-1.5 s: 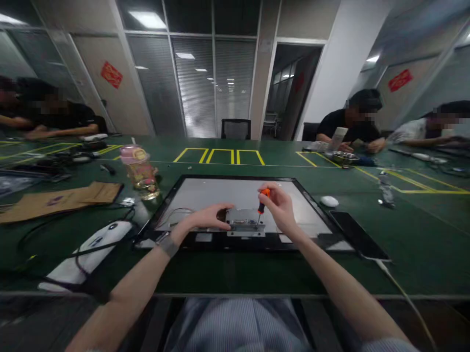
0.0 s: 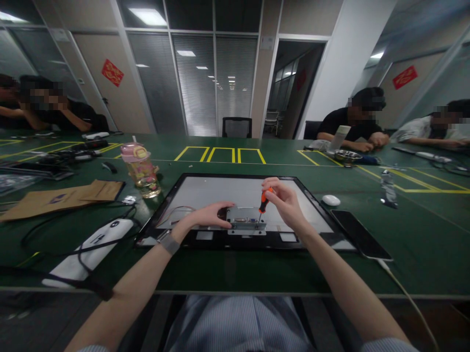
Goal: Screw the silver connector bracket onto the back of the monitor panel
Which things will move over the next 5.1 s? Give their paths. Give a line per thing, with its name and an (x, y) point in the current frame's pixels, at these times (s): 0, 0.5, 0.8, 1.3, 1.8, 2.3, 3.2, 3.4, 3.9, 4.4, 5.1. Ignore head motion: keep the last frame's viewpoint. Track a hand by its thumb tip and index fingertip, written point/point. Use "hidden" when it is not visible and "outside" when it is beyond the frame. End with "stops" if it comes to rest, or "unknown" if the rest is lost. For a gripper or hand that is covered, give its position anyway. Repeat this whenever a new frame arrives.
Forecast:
right hand: (266, 192)/(263, 192) (268, 190)/(265, 185) (266, 190)/(265, 192) (264, 192)/(262, 185) (265, 193)/(261, 184) (260, 199)/(258, 181) (263, 200)/(263, 181) (266, 201)/(264, 186) (267, 202)/(264, 187) (267, 202)/(262, 186) (266, 202)/(263, 182)

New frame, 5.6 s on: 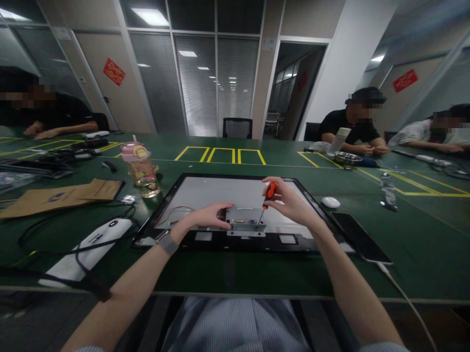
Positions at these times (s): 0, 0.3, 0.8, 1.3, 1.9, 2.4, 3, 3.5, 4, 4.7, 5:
orange and black screwdriver: (267, 199) (269, 201) (266, 201) (267, 201) (275, 188) (275, 209) stops
silver connector bracket: (245, 223) (245, 223) (245, 223) (245, 223) (245, 223) (245, 223) (246, 221) (246, 221) (245, 214) stops
left hand: (230, 228)/(235, 206) (231, 228)/(235, 206) (231, 228)/(234, 206) (231, 228)/(235, 206) (230, 228)/(235, 206) (230, 228)/(235, 206) (229, 228)/(231, 207) (230, 227)/(231, 208) (230, 221)/(232, 203) stops
right hand: (267, 202)/(263, 184) (268, 206)/(265, 187) (267, 206)/(265, 186) (269, 204)/(264, 187) (277, 189)/(278, 168) (281, 211)/(268, 209) (267, 229)/(258, 209) (268, 226)/(257, 208) (265, 219)/(259, 205) (262, 217)/(255, 202) (262, 216)/(255, 205)

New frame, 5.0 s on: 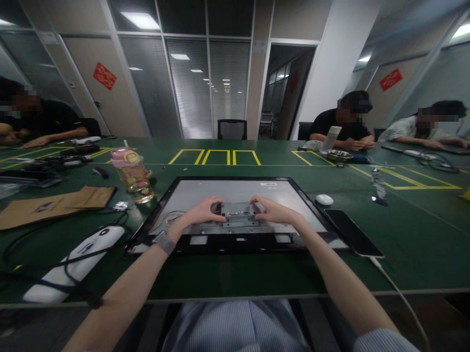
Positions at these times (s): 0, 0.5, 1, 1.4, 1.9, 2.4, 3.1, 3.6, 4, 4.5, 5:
silver connector bracket: (239, 214) (242, 223) stops
left hand: (225, 220)/(226, 204) (225, 230)/(227, 209) (223, 229)/(225, 208) (224, 230)/(226, 210) (229, 230)/(232, 210) (232, 230)/(238, 219) (229, 228)/(233, 233) (227, 229)/(231, 233) (230, 232)/(229, 237) (230, 229)/(229, 236) (238, 230)/(245, 226)
right hand: (258, 217)/(250, 206) (263, 229)/(253, 209) (261, 227)/(253, 207) (260, 229)/(253, 210) (256, 226)/(247, 212) (257, 212)/(251, 203) (259, 207)/(251, 196) (259, 208)/(251, 196) (258, 207)/(251, 196) (259, 208)/(251, 196) (259, 208)/(252, 202)

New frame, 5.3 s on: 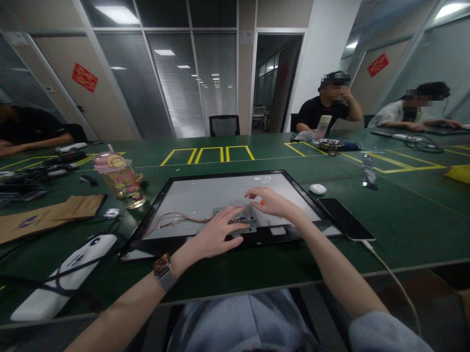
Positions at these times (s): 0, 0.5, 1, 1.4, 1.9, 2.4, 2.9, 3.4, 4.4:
orange and black screwdriver: (262, 202) (262, 202) (262, 202) (262, 202) (273, 209) (274, 209) (228, 209) (208, 201) (211, 202)
left hand: (241, 239)/(250, 227) (242, 239)/(250, 227) (242, 239)/(249, 227) (244, 233)/(248, 227) (244, 234)/(248, 227) (243, 230)/(249, 220) (224, 197)/(229, 187) (208, 195)/(202, 183) (213, 197)/(208, 185)
right hand: (253, 203)/(245, 199) (253, 204)/(245, 199) (253, 202)/(246, 199) (264, 203)/(267, 196) (268, 210)/(270, 205) (276, 213)/(276, 209) (229, 206)/(229, 217) (243, 197)/(239, 200) (241, 200)/(238, 202)

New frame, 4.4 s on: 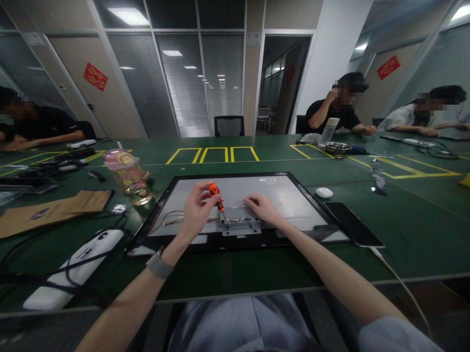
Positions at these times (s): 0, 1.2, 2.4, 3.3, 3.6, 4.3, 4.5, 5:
left hand: (219, 197)/(214, 184) (221, 197)/(211, 186) (217, 194)/(207, 185) (223, 199)/(215, 186) (225, 199)/(222, 186) (217, 188)/(222, 184) stops
right hand: (246, 200)/(243, 202) (246, 201)/(243, 204) (246, 202)/(243, 204) (244, 203)/(241, 206) (243, 204)/(242, 208) (255, 226)/(244, 207) stops

